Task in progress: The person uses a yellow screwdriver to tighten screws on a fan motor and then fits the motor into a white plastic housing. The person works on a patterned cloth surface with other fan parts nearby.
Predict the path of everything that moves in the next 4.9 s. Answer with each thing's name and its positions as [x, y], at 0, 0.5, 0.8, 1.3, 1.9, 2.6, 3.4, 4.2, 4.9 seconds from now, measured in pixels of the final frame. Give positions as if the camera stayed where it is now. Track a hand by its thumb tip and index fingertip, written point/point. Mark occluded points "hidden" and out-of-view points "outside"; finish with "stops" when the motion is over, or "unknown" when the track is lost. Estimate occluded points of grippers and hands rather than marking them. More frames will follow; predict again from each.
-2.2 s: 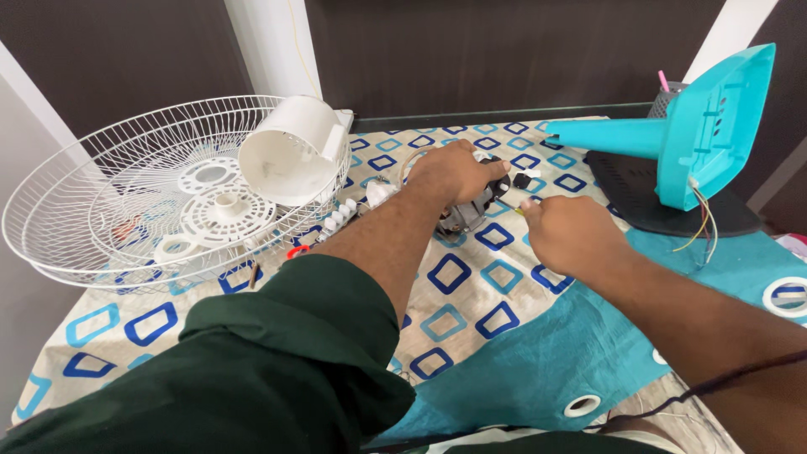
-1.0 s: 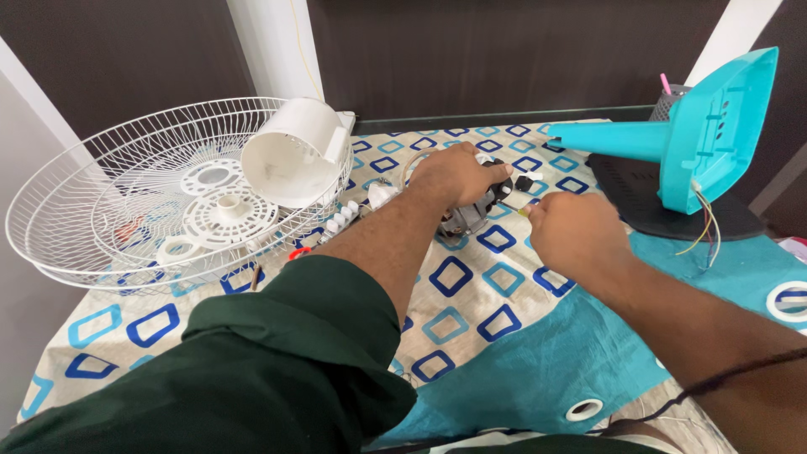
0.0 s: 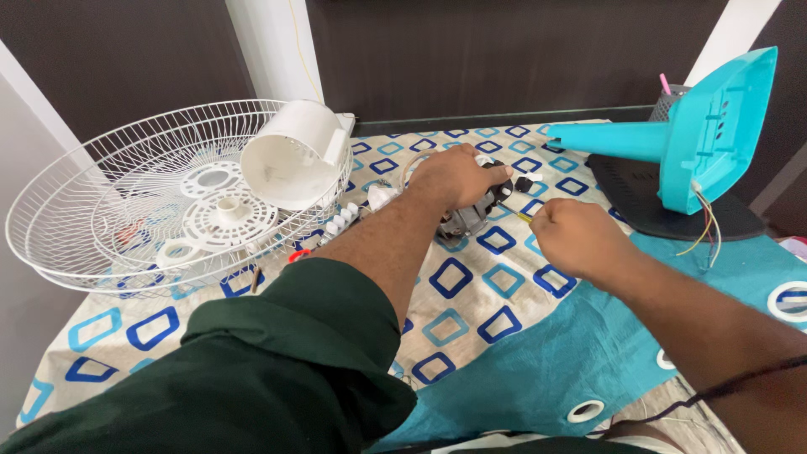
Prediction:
yellow screwdriver: [527, 218] [520, 225] [526, 223] [527, 243] [525, 239] [523, 238] [538, 227] [534, 217] [524, 209]
right hand: [536, 218]/[537, 227] [519, 204]/[537, 222] [537, 236]/[515, 240] [535, 238]/[512, 254] [540, 236]/[508, 247] [531, 232]/[512, 244] [527, 212]/[542, 234] [536, 207]/[534, 210] [529, 207]/[553, 222]

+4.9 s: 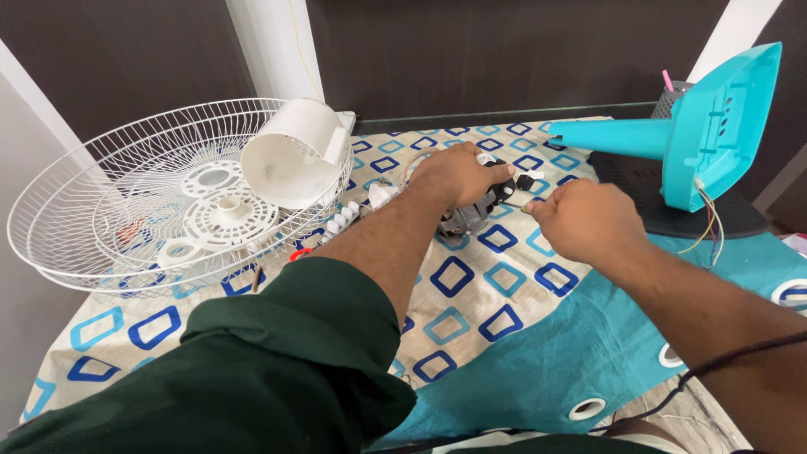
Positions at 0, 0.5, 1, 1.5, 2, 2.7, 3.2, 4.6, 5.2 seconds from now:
yellow screwdriver: [525, 208] [526, 208] [544, 203] [527, 200] [526, 192] [530, 202] [529, 244] [521, 224] [532, 228]
right hand: [530, 206]/[554, 220] [531, 210]/[547, 210] [535, 213]/[540, 204] [534, 203]/[540, 205] [528, 187]/[537, 188] [531, 200]/[539, 205] [528, 238]/[511, 253] [519, 233]/[522, 240] [525, 223]/[534, 239]

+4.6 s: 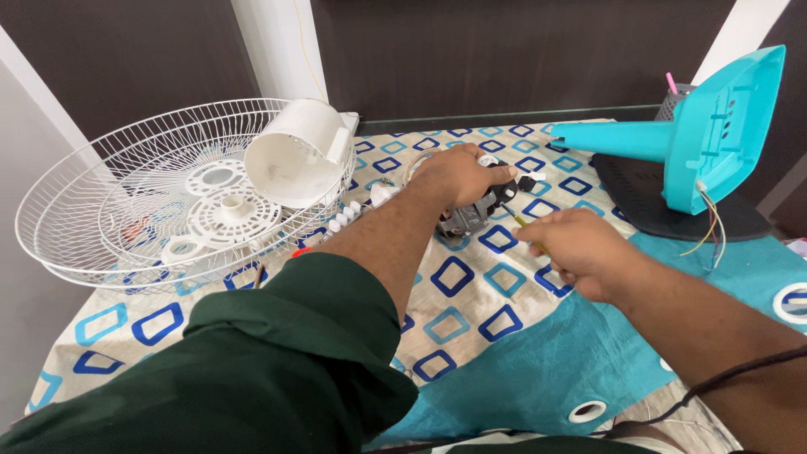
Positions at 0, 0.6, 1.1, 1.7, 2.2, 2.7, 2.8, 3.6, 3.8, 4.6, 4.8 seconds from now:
yellow screwdriver: [523, 224] [534, 228] [532, 227] [533, 235] [534, 234] [532, 220] [526, 221] [527, 223] [531, 215] [537, 233] [539, 232]
right hand: [521, 233]/[524, 240] [527, 223]/[536, 239] [515, 224]/[524, 231] [531, 222]/[513, 235] [531, 219]/[517, 234] [530, 241]/[534, 226] [519, 233]/[529, 232] [529, 239]/[518, 229] [532, 237]/[530, 210] [539, 217]/[523, 229] [540, 217]/[521, 229]

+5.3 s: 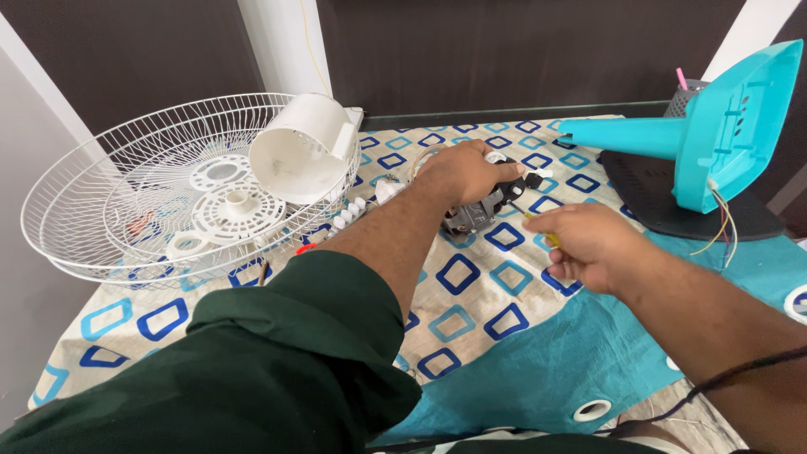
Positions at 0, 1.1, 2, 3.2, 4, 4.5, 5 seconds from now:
yellow screwdriver: [540, 226] [535, 209] [546, 204] [529, 191] [534, 212] [523, 251] [527, 248]
right hand: [530, 223]/[535, 231] [539, 215]/[545, 217] [536, 210]/[543, 208] [532, 192]/[545, 194] [548, 219]/[544, 229] [526, 245]/[507, 243] [539, 241]/[510, 240]

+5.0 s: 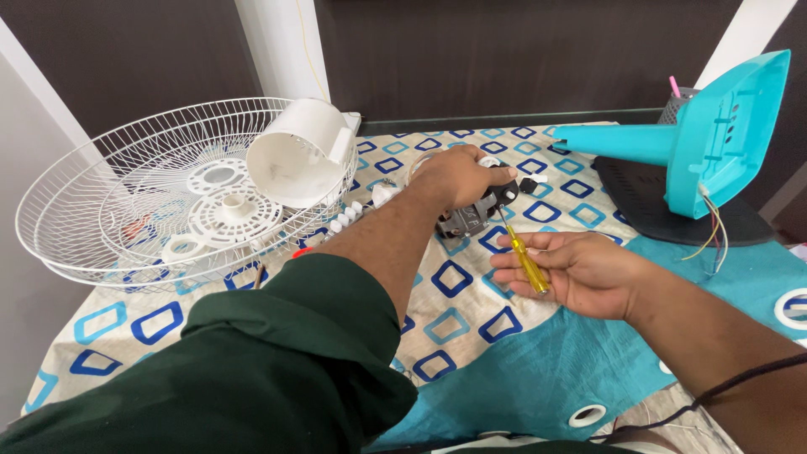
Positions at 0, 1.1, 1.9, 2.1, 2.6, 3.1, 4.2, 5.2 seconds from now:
yellow screwdriver: [522, 252] [524, 247] [533, 223] [541, 215] [538, 210] [531, 211] [538, 211] hidden
right hand: [534, 246]/[506, 245] [539, 241]/[509, 245] [527, 238]/[534, 222] [541, 228]/[539, 209] [534, 218]/[545, 220] [532, 206]/[546, 214] [534, 223]/[540, 212] [501, 220]/[505, 240]

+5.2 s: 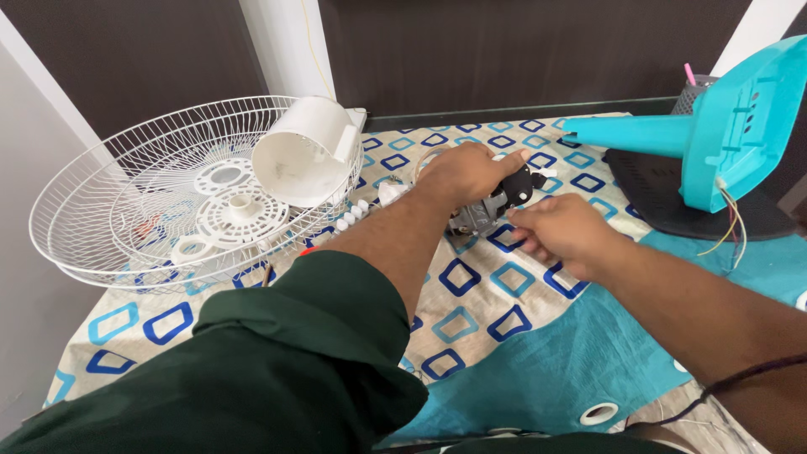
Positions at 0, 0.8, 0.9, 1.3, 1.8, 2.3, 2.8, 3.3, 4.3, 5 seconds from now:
yellow screwdriver: hidden hidden hidden [596, 242] [596, 242] [596, 242] [596, 242] [587, 236] [570, 225] [540, 238]
left hand: [524, 153]/[486, 168] [524, 164]/[483, 166] [524, 163]/[484, 164] [524, 162]/[484, 168] [511, 142]/[485, 175] [519, 150]/[484, 170] [505, 127]/[486, 169] [518, 135]/[490, 178] [525, 167]/[480, 165] [526, 168]/[482, 167]
right hand: [510, 215]/[514, 235] [511, 198]/[511, 204] [511, 196]/[509, 202] [509, 200]/[518, 207] [516, 203]/[513, 214] [510, 195]/[520, 176] [516, 184]/[522, 168] [528, 181]/[532, 184] [563, 222]/[568, 237] [548, 220]/[516, 242]

